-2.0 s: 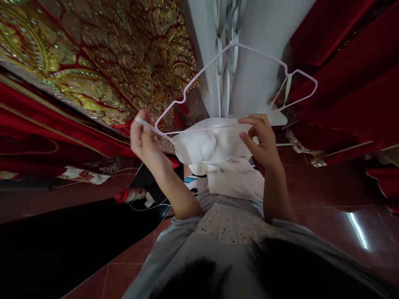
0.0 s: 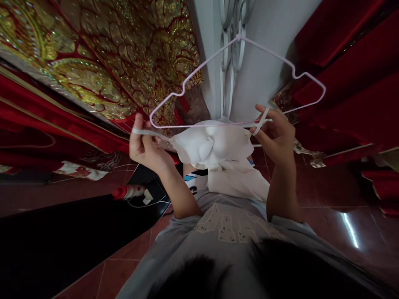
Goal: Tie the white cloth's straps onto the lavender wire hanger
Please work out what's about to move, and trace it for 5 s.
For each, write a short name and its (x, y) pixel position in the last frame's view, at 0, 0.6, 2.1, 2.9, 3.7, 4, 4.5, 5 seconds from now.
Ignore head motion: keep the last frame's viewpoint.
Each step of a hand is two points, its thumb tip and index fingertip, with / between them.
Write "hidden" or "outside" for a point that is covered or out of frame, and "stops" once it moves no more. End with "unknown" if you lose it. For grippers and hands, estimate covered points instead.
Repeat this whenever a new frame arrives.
lavender wire hanger: (237, 83) (237, 83) (233, 84) (239, 85) (226, 83) (230, 83) (235, 84) (244, 83)
white cloth with straps: (213, 144) (215, 144) (223, 141) (215, 142) (223, 143) (226, 140) (237, 144) (222, 142)
left hand: (149, 129)/(141, 117) (186, 98)/(183, 102) (182, 114)/(188, 128) (127, 124)/(151, 106) (174, 114)/(187, 125) (175, 111)/(185, 127) (178, 111)/(186, 127) (140, 133)/(136, 118)
right hand: (248, 130)/(253, 109) (242, 133)/(249, 115) (282, 99)/(288, 94) (238, 131)/(235, 123) (270, 113)/(261, 112) (297, 92)/(311, 71) (304, 121)/(328, 92) (289, 122)/(282, 95)

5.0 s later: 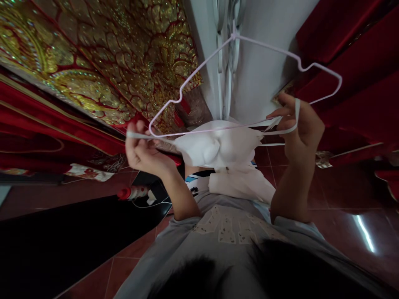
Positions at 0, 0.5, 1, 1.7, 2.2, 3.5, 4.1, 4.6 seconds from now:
lavender wire hanger: (238, 85) (240, 85) (238, 86) (225, 85) (229, 85) (227, 87) (227, 87) (218, 85)
white cloth with straps: (218, 145) (221, 146) (223, 147) (228, 139) (222, 142) (210, 146) (207, 146) (219, 146)
left hand: (139, 136)/(133, 123) (189, 113)/(181, 102) (173, 113)/(178, 121) (169, 119)/(179, 130) (171, 116)/(181, 130) (134, 136)/(151, 119) (142, 130)/(137, 118) (172, 118)/(178, 124)
right hand: (285, 123)/(279, 95) (292, 116)/(276, 102) (289, 119)/(272, 107) (289, 90)/(292, 80) (277, 106)/(282, 94) (233, 138)/(228, 135) (232, 139)/(226, 136) (269, 116)/(268, 106)

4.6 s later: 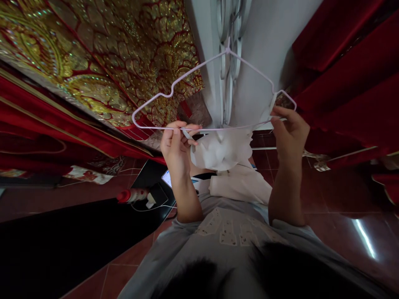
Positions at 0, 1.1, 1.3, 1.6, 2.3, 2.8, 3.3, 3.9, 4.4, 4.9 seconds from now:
lavender wire hanger: (222, 91) (221, 92) (220, 92) (220, 93) (234, 90) (234, 92) (236, 93) (232, 93) (228, 92) (228, 93)
white cloth with straps: (222, 149) (246, 146) (246, 147) (224, 153) (218, 148) (223, 147) (225, 148) (233, 142) (230, 141) (224, 146)
left hand: (178, 121)/(182, 127) (176, 123)/(180, 130) (176, 123)/(180, 131) (179, 125)/(183, 132) (157, 136)/(113, 121) (191, 113)/(166, 75) (179, 117)/(166, 110) (190, 120)/(182, 121) (191, 122)/(181, 124) (190, 121)/(185, 125)
right hand: (269, 120)/(268, 111) (333, 90)/(344, 65) (311, 93)/(324, 63) (245, 140)/(246, 119) (271, 120)/(272, 101) (261, 128)/(265, 105) (258, 128)/(264, 105) (292, 117)/(322, 96) (268, 101)/(280, 93) (230, 142)/(225, 131)

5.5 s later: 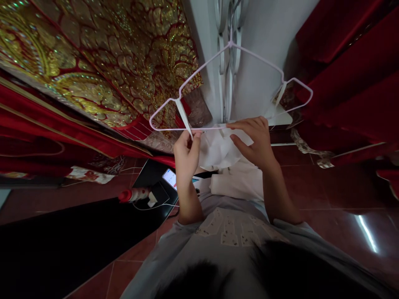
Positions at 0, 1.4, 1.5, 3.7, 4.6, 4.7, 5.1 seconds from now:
lavender wire hanger: (231, 88) (224, 86) (222, 88) (240, 86) (228, 87) (228, 88) (226, 89)
left hand: (199, 133)/(202, 135) (180, 121)/(194, 127) (182, 119)/(194, 127) (188, 126)/(174, 103) (176, 119)/(180, 123) (171, 119)/(176, 123) (164, 119)/(173, 124)
right hand: (230, 135)/(225, 128) (275, 118)/(280, 104) (268, 119)/(271, 108) unknown

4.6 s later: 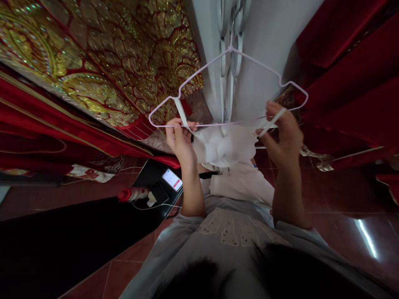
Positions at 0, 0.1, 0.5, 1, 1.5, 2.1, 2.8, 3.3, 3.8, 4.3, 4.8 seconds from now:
lavender wire hanger: (229, 90) (229, 91) (227, 92) (228, 91) (227, 91) (232, 91) (224, 92) (222, 90) (220, 92) (226, 91) (226, 91)
white cloth with straps: (224, 145) (227, 143) (225, 144) (224, 143) (223, 144) (219, 146) (215, 146) (224, 146) (222, 146) (227, 150) (220, 150)
left hand: (177, 120)/(181, 123) (173, 120)/(177, 124) (166, 119)/(174, 124) (168, 120)/(175, 125) (170, 119)/(177, 124) (195, 137)/(200, 137) (165, 125)/(173, 125) (175, 120)/(183, 130) (171, 121)/(180, 132) (180, 122)/(188, 132) (191, 127)/(192, 130)
right hand: (256, 132)/(267, 111) (284, 120)/(300, 102) (271, 103)/(280, 95) (272, 95)/(279, 91) (274, 107)/(275, 106) (235, 139)/(232, 128) (229, 143)/(226, 127) (269, 119)/(263, 117) (285, 100)/(310, 71) (275, 127)/(268, 124) (249, 136)/(231, 121)

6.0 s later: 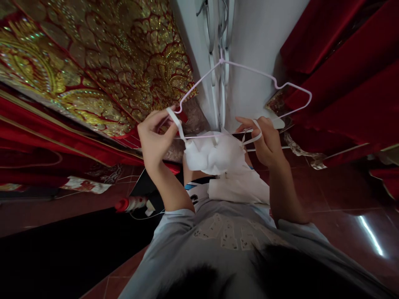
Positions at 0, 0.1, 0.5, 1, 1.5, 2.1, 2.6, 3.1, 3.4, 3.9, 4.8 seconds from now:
lavender wire hanger: (226, 100) (226, 99) (226, 101) (221, 101) (218, 99) (220, 101) (218, 101) (218, 101) (218, 101) (214, 99) (222, 98)
white cloth with straps: (215, 154) (216, 154) (215, 154) (217, 152) (221, 147) (215, 151) (211, 154) (207, 151) (203, 152) (218, 153) (232, 151)
left hand: (179, 120)/(174, 113) (178, 115)/(177, 115) (166, 123)/(172, 130) (159, 124)/(169, 130) (161, 126)/(164, 128) (166, 125)/(164, 128) (177, 137)/(185, 141) (117, 127)/(146, 114) (124, 139)/(129, 130) (171, 124)/(179, 136) (174, 124)/(179, 134)
right hand: (252, 133)/(231, 122) (251, 132)/(231, 122) (250, 133)/(231, 123) (289, 118)/(271, 105) (272, 99)/(274, 98) (226, 138)/(220, 129) (218, 146)/(215, 135) (217, 147)/(214, 136) (220, 146)/(216, 136) (266, 118)/(261, 113) (322, 117)/(335, 101)

